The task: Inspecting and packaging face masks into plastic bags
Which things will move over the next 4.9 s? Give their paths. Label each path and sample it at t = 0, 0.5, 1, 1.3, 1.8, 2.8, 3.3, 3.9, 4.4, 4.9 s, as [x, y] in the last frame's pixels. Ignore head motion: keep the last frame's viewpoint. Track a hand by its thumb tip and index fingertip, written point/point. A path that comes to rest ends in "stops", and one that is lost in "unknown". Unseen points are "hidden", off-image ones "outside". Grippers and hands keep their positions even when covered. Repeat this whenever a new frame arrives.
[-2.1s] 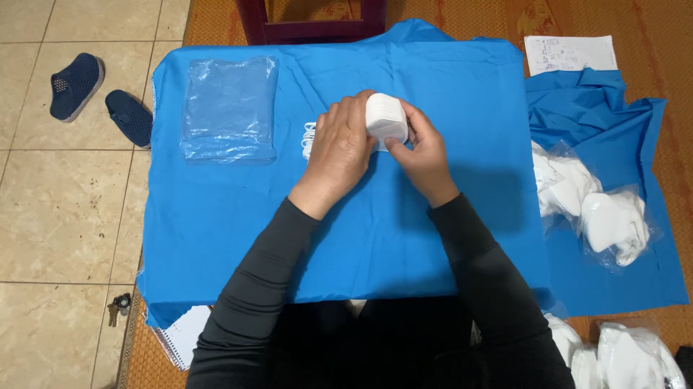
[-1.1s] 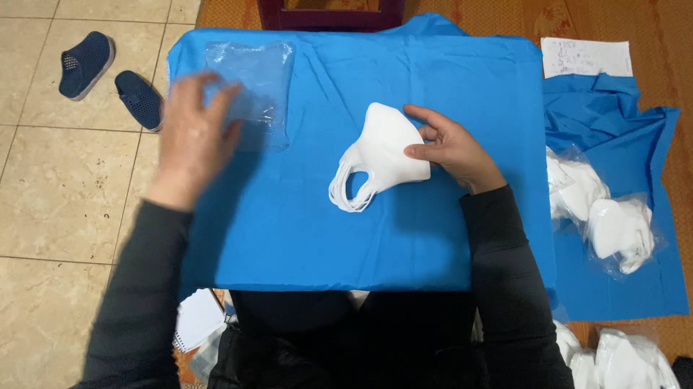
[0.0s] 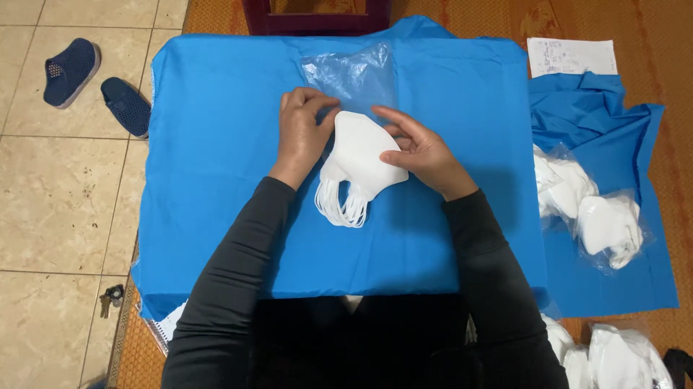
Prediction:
stack of white face masks: [360, 162] [360, 165] [360, 159] [355, 156] [345, 145] [343, 94] [338, 81] [338, 85] [338, 81] [336, 90]
clear plastic bag: [350, 84] [352, 84] [354, 88] [351, 89] [342, 87] [330, 78] [331, 81] [332, 85] [332, 86] [333, 94]
left hand: [336, 111]/[335, 103] [343, 110]/[331, 109] [348, 141]/[323, 119] [344, 139]/[339, 139] [344, 125]/[342, 135] [323, 138]/[304, 87] [328, 144]/[314, 89] [323, 146]/[318, 97] [314, 142]/[320, 99] [305, 127]/[309, 105]
right hand: [377, 160]/[376, 108] [375, 154]/[363, 140] [380, 149]/[376, 121] [369, 184]/[368, 125] [384, 138]/[353, 120] [363, 111]/[320, 85] [362, 104]/[316, 71] [346, 109]/[313, 74] [361, 107]/[313, 67] [354, 133]/[345, 92]

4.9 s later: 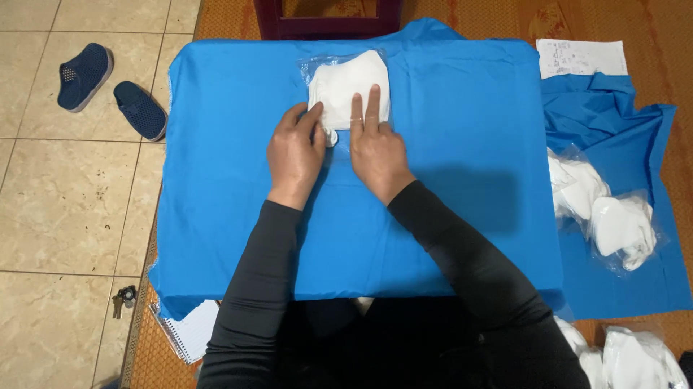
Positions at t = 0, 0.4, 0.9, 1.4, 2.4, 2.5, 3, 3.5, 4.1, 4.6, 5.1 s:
stack of white face masks: [348, 92] [348, 92] [348, 92] [355, 101] [354, 103] [354, 103] [354, 103] [353, 103] [365, 114] [634, 153] [594, 183]
clear plastic bag: [345, 95] [346, 98] [348, 106] [357, 117] [354, 116] [355, 116] [354, 106] [352, 104] [364, 116] [638, 153] [595, 181]
left hand: [316, 128]/[320, 106] [328, 126]/[334, 113] [333, 123]/[337, 97] [342, 129]/[352, 106] [317, 156]/[325, 141] [315, 154]/[322, 143] [340, 181]/[324, 143] [323, 130]/[313, 129] [345, 145]/[346, 124] [379, 148]/[373, 126] [377, 153]/[378, 134]
right hand: [365, 134]/[356, 94] [369, 139]/[366, 108] [361, 184]/[348, 161] [364, 192]/[353, 173] [379, 182]/[363, 156] [385, 184]/[369, 155] [388, 144]/[383, 143] [386, 121]/[388, 126] [416, 115]/[438, 93] [620, 182]/[666, 157] [554, 212]/[582, 188]

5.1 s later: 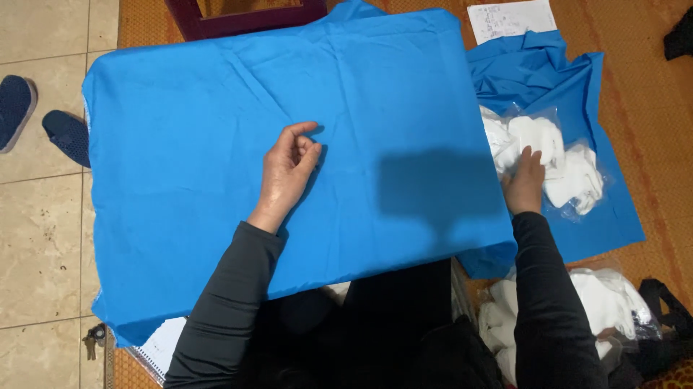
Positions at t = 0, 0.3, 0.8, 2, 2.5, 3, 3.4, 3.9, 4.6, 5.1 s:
stack of white face masks: [534, 140] [521, 149] stops
clear plastic bag: [534, 138] [516, 150] stops
stack of white face masks: [500, 308] [500, 308] [524, 296] [366, 139] [281, 120] [273, 125] [266, 131] [273, 154] [259, 156] [379, 83]
clear plastic bag: [500, 306] [500, 306] [524, 293] [377, 134] [295, 114] [298, 108] [282, 108] [281, 127] [204, 75] [187, 122]
left hand: [317, 145]/[315, 126] [321, 146]/[323, 130] [323, 145]/[324, 130] [293, 113]/[330, 112] [276, 90]/[268, 78] [266, 82]/[272, 75] [238, 90]/[237, 84] [288, 125]/[279, 121] [147, 87]/[161, 88] [159, 75]/[147, 61]
right hand: [507, 174]/[528, 146] [532, 216]/[558, 193] [494, 295]/[513, 268] [424, 98]/[406, 79] [327, 129]/[322, 94] [318, 141]/[315, 103] [315, 149]/[312, 112] [313, 131]/[304, 113] [304, 161]/[297, 118] [423, 80]/[419, 49]

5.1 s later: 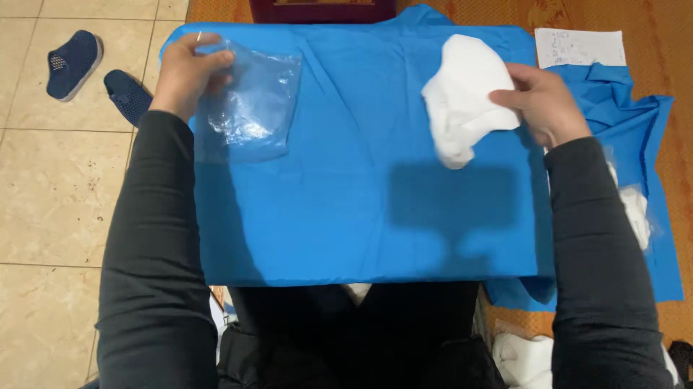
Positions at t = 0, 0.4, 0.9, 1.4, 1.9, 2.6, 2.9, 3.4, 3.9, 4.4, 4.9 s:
stack of white face masks: [468, 95] [476, 85] [499, 95] stops
clear plastic bag: [249, 103] [229, 100] stops
white face mask: hidden hidden [501, 68] [516, 60] [380, 88] [376, 117] stops
white face mask: hidden hidden hidden hidden hidden hidden hidden hidden [497, 75] [513, 70] [390, 96]
left hand: [233, 54]/[223, 39] [311, 94]/[300, 61] [330, 118]/[322, 94] [331, 118]/[331, 101] [352, 121]/[329, 76] [323, 124]/[329, 114] [325, 126]/[329, 112] [327, 119]/[326, 105] [326, 119]/[325, 104] [328, 118]/[326, 102] [338, 120]/[328, 83]
right hand: [490, 98]/[491, 66] [504, 86]/[510, 74] [522, 82]/[532, 64] [548, 73]/[553, 64] [418, 115]/[418, 101] [407, 133]/[402, 122] [426, 119]/[420, 110] [514, 86]/[537, 59] [525, 84]/[529, 66] [543, 87]/[553, 82] [420, 119]/[434, 79]

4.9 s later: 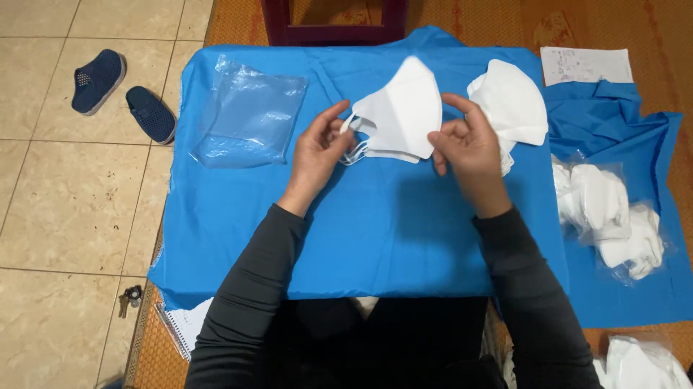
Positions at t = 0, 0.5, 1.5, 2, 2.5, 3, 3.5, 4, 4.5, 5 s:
white face mask: [402, 112] [390, 127] [391, 129] [391, 129] [391, 129] hidden hidden hidden hidden hidden
white face mask: hidden hidden hidden [511, 95] [485, 81] [396, 119] [392, 128] [393, 131] [391, 139] [391, 139]
left hand: [351, 135]/[342, 100] [337, 139]/[341, 124] [344, 129]/[338, 114] [341, 130]/[338, 115] [344, 130]/[340, 117] [350, 139]/[341, 103] [341, 138]/[345, 125] [340, 142]/[344, 129] [350, 135]/[340, 121] [348, 135]/[341, 117]
right hand: [431, 134]/[444, 97] [418, 140]/[415, 119] [522, 106]/[547, 82] [509, 117]/[550, 87] [522, 94]/[522, 93] [426, 135]/[433, 104] [417, 140]/[414, 120] [416, 142]/[408, 131] [517, 113]/[527, 94] [516, 127]/[553, 104]

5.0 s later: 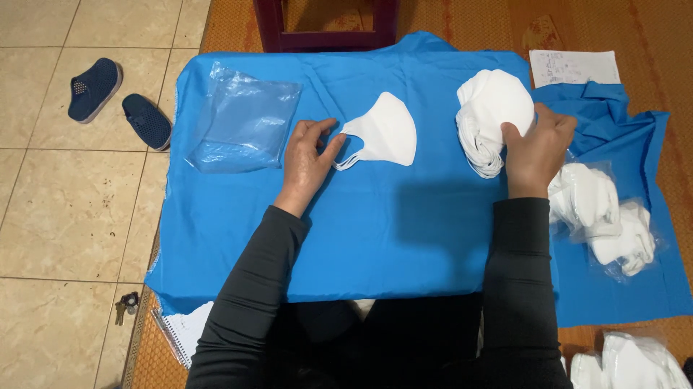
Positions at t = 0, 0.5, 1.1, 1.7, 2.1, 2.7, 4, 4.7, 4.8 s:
white face mask: [502, 106] [506, 106] [482, 98] [387, 117] [386, 123] [382, 131] stops
white face mask: hidden hidden hidden hidden hidden hidden [502, 107] [451, 91] [422, 100]
left hand: [342, 137]/[335, 120] [342, 138]/[335, 120] [346, 138]/[337, 119] [344, 136]/[343, 114] [342, 140]/[332, 106] [332, 143]/[335, 133] [341, 137]/[336, 122] [346, 139]/[337, 107] [351, 147]/[341, 103]
right hand: [506, 128]/[541, 105] [537, 120]/[541, 103] [519, 106]/[525, 103] [413, 133]/[420, 101] [419, 135]/[426, 101] [410, 139]/[401, 128] [513, 126]/[541, 108] [484, 107]/[484, 104] [459, 114]/[455, 108]

